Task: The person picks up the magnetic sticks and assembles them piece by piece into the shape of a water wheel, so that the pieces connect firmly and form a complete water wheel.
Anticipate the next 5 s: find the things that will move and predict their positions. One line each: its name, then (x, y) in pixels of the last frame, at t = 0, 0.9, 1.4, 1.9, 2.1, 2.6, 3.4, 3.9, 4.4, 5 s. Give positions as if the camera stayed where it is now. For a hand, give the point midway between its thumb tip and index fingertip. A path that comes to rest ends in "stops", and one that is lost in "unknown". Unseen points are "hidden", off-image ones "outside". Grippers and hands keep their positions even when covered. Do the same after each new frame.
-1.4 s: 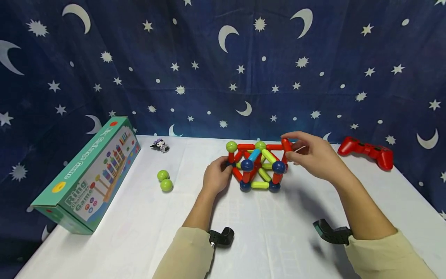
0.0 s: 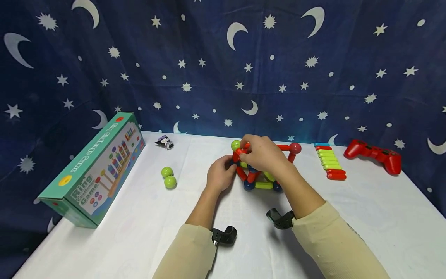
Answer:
red magnetic stick: (337, 177) (333, 177) (332, 176) (334, 180) (332, 182) (305, 157) (272, 163) (271, 165) (268, 167) (268, 168)
right hand: (243, 154) (277, 142) (336, 173) (342, 184) (339, 186) (306, 159) (270, 166) (271, 170) (270, 172) (280, 173)

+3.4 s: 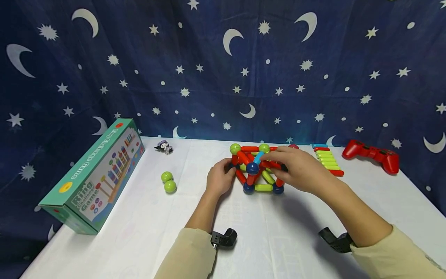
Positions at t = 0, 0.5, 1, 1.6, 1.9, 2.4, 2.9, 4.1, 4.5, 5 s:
red magnetic stick: (337, 173) (337, 173) (337, 173) (337, 173) (337, 173) (332, 172) (333, 175) (297, 164) (289, 164) (287, 164)
right hand: (268, 168) (269, 171) (268, 173) (278, 174) (285, 168) (333, 172) (337, 177) (295, 161) (293, 156) (295, 154)

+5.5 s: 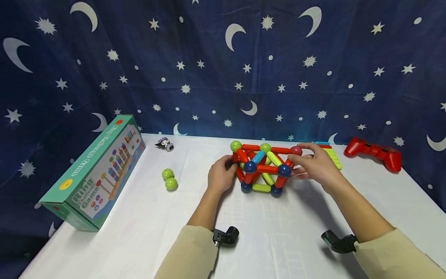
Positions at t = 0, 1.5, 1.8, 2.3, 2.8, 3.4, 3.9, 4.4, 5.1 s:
magnetic stick and ball wheel structure: (263, 167) (264, 167) (264, 166) (265, 161) (266, 158) (265, 157) (265, 157) (265, 159) (263, 165)
red magnetic stick: (242, 156) (242, 157) (241, 158) (241, 160) (241, 163) (240, 169) (239, 174) (239, 178) (238, 186)
red magnetic stick: (267, 169) (267, 170) (267, 171) (267, 175) (266, 179) (265, 185) (263, 187) (262, 191) (261, 196)
red magnetic stick: (290, 162) (291, 160) (291, 161) (290, 162) (291, 166) (291, 172) (289, 177) (288, 181) (285, 190)
left hand: (236, 160) (244, 146) (243, 146) (244, 139) (246, 136) (243, 132) (241, 132) (238, 136) (235, 145)
right hand: (296, 150) (291, 142) (289, 141) (285, 138) (288, 135) (291, 134) (295, 135) (296, 140) (294, 148)

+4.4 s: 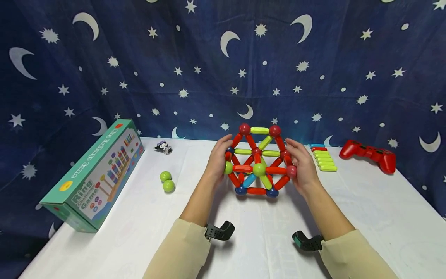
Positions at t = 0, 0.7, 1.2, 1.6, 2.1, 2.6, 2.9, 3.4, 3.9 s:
lime green magnetic stick: (328, 169) (328, 169) (328, 169) (328, 169) (324, 167) (321, 172) (317, 157) (267, 149) (253, 156)
left hand: (233, 138) (231, 147) (231, 141) (228, 142) (227, 147) stops
right hand: (289, 142) (287, 150) (285, 143) (293, 141) (325, 163) (328, 175) (318, 157) (268, 149) (252, 155)

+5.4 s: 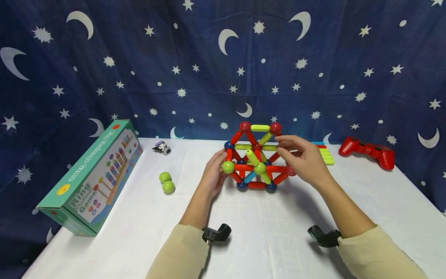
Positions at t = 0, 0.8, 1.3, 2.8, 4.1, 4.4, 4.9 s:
lime green magnetic stick: (329, 163) (324, 162) (324, 167) (288, 148) (271, 159) stops
left hand: (229, 151) (229, 151) (229, 150) (229, 151) (229, 151) (225, 151) (182, 144)
right hand: (279, 145) (324, 162) (327, 166) (289, 146) (273, 159) stops

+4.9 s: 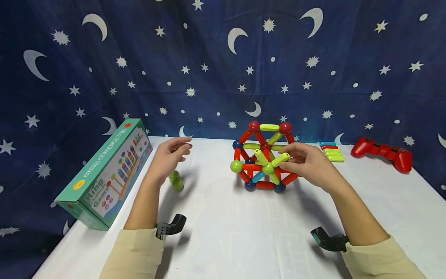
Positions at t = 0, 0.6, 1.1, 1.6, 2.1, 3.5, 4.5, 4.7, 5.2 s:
lime green magnetic stick: (336, 159) (336, 159) (336, 159) (336, 159) (336, 159) (333, 159) (310, 146) (307, 148) (298, 157)
lime green magnetic ball: (174, 177) (174, 175) (183, 159) (240, 141) (283, 148) (288, 148) stops
left hand: (191, 143) (175, 171) (184, 158) (240, 141) (284, 145) (292, 147) stops
right hand: (281, 159) (283, 159) (283, 159) (282, 160) (280, 160) (342, 163) (312, 147) (308, 148) (298, 158)

